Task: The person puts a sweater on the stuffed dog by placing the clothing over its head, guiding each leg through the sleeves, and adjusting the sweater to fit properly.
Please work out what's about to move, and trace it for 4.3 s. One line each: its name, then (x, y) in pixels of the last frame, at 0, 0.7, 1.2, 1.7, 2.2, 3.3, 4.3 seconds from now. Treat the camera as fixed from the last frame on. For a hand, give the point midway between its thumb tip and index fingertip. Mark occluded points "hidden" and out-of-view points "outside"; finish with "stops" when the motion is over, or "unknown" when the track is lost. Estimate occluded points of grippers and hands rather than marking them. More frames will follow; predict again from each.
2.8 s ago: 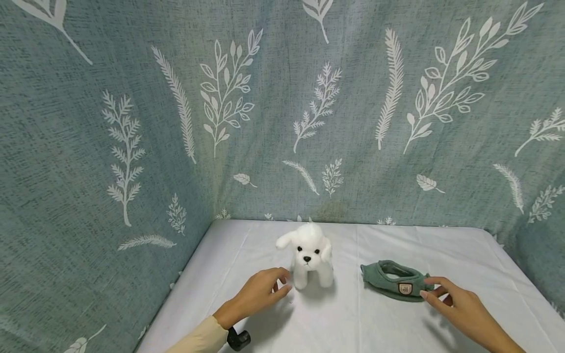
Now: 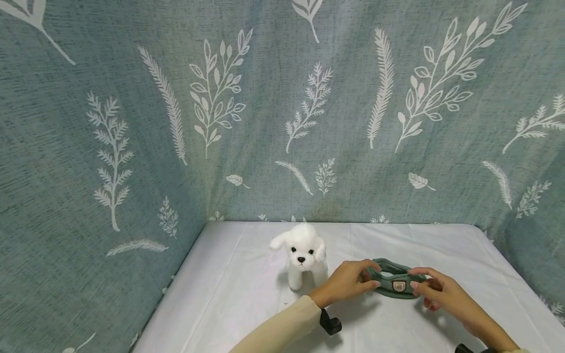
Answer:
small green sweater: (395, 280) (396, 281) (395, 281) (393, 281) (394, 280) (389, 275) (390, 260)
left hand: (372, 275) (376, 276) (376, 278) (376, 279) (377, 276) (371, 270) (371, 257)
right hand: (402, 275) (400, 275) (396, 279) (394, 279) (396, 277) (392, 271) (393, 255)

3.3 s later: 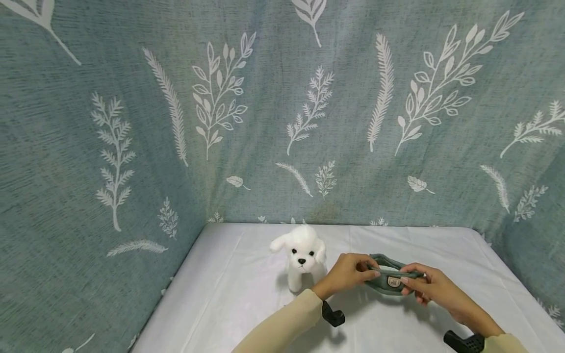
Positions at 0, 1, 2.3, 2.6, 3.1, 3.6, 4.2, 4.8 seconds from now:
small green sweater: (388, 277) (390, 262) (368, 246) (362, 242) (353, 236) (342, 231) (331, 225) (315, 227)
left hand: (371, 272) (372, 258) (351, 241) (345, 237) (336, 232) (326, 228) (316, 220) (299, 221)
right hand: (392, 273) (393, 257) (375, 242) (368, 238) (360, 233) (348, 228) (338, 222) (322, 224)

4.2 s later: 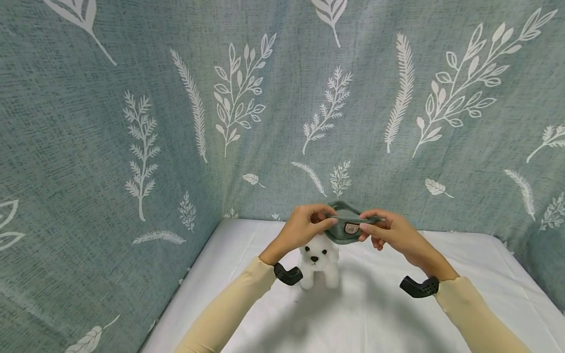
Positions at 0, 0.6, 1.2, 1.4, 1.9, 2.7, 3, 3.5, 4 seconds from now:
small green sweater: (345, 225) (330, 225) (319, 228) (317, 229) (315, 231) (314, 238) (314, 239) (316, 246) (315, 250)
left hand: (330, 219) (314, 219) (303, 221) (302, 222) (299, 223) (295, 230) (297, 228) (302, 235) (301, 237)
right hand: (352, 222) (336, 223) (325, 226) (324, 227) (321, 228) (318, 230) (319, 228) (313, 233) (310, 232)

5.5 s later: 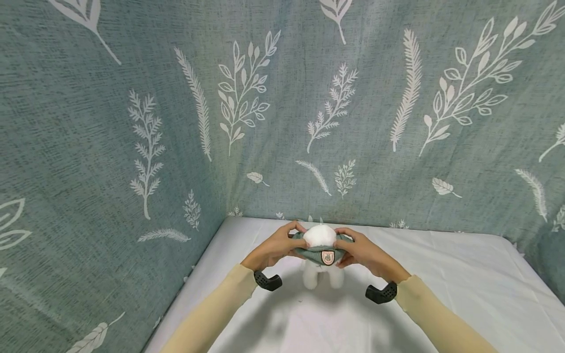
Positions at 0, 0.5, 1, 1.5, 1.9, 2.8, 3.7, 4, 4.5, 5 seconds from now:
small green sweater: (321, 255) (321, 255) (321, 256) (323, 255) (323, 261) (325, 260) (326, 267) (327, 265) (327, 266) (327, 271)
left hand: (301, 239) (305, 236) (300, 244) (304, 239) (305, 245) (305, 245) (306, 250) stops
right hand: (325, 236) (325, 235) (322, 240) (324, 240) (324, 244) (326, 250) (329, 249) stops

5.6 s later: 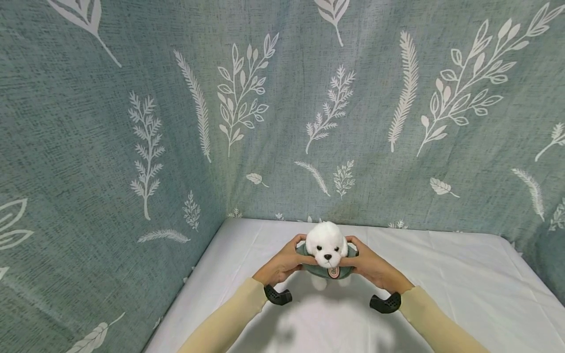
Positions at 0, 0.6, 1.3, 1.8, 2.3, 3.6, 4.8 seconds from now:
white stuffed dog: (327, 254) (327, 255) (328, 256) (327, 255) (329, 253) (334, 282) (332, 288)
small green sweater: (327, 272) (329, 273) (329, 274) (329, 274) (329, 267) (336, 264) (336, 264)
left hand: (309, 251) (310, 253) (311, 256) (312, 252) (313, 250) (320, 261) (317, 266)
right hand: (328, 250) (332, 252) (331, 255) (331, 256) (331, 255) (337, 264) (340, 268)

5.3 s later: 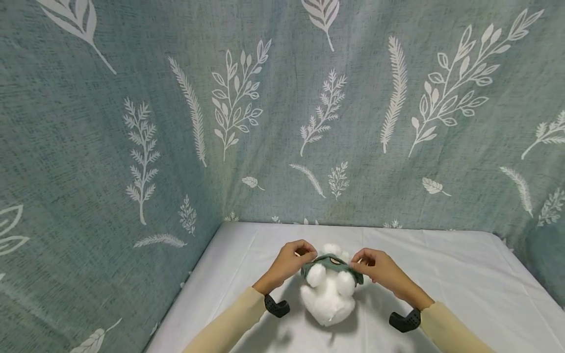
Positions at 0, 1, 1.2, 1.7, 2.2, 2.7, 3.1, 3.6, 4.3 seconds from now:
small green sweater: (332, 265) (340, 267) (341, 267) (345, 271) (343, 273) stops
left hand: (310, 253) (338, 286) (339, 286) (331, 282) (334, 277) stops
right hand: (342, 263) (340, 272) (342, 272) (343, 270) (339, 272) (352, 271) (347, 271) (344, 267) (340, 270)

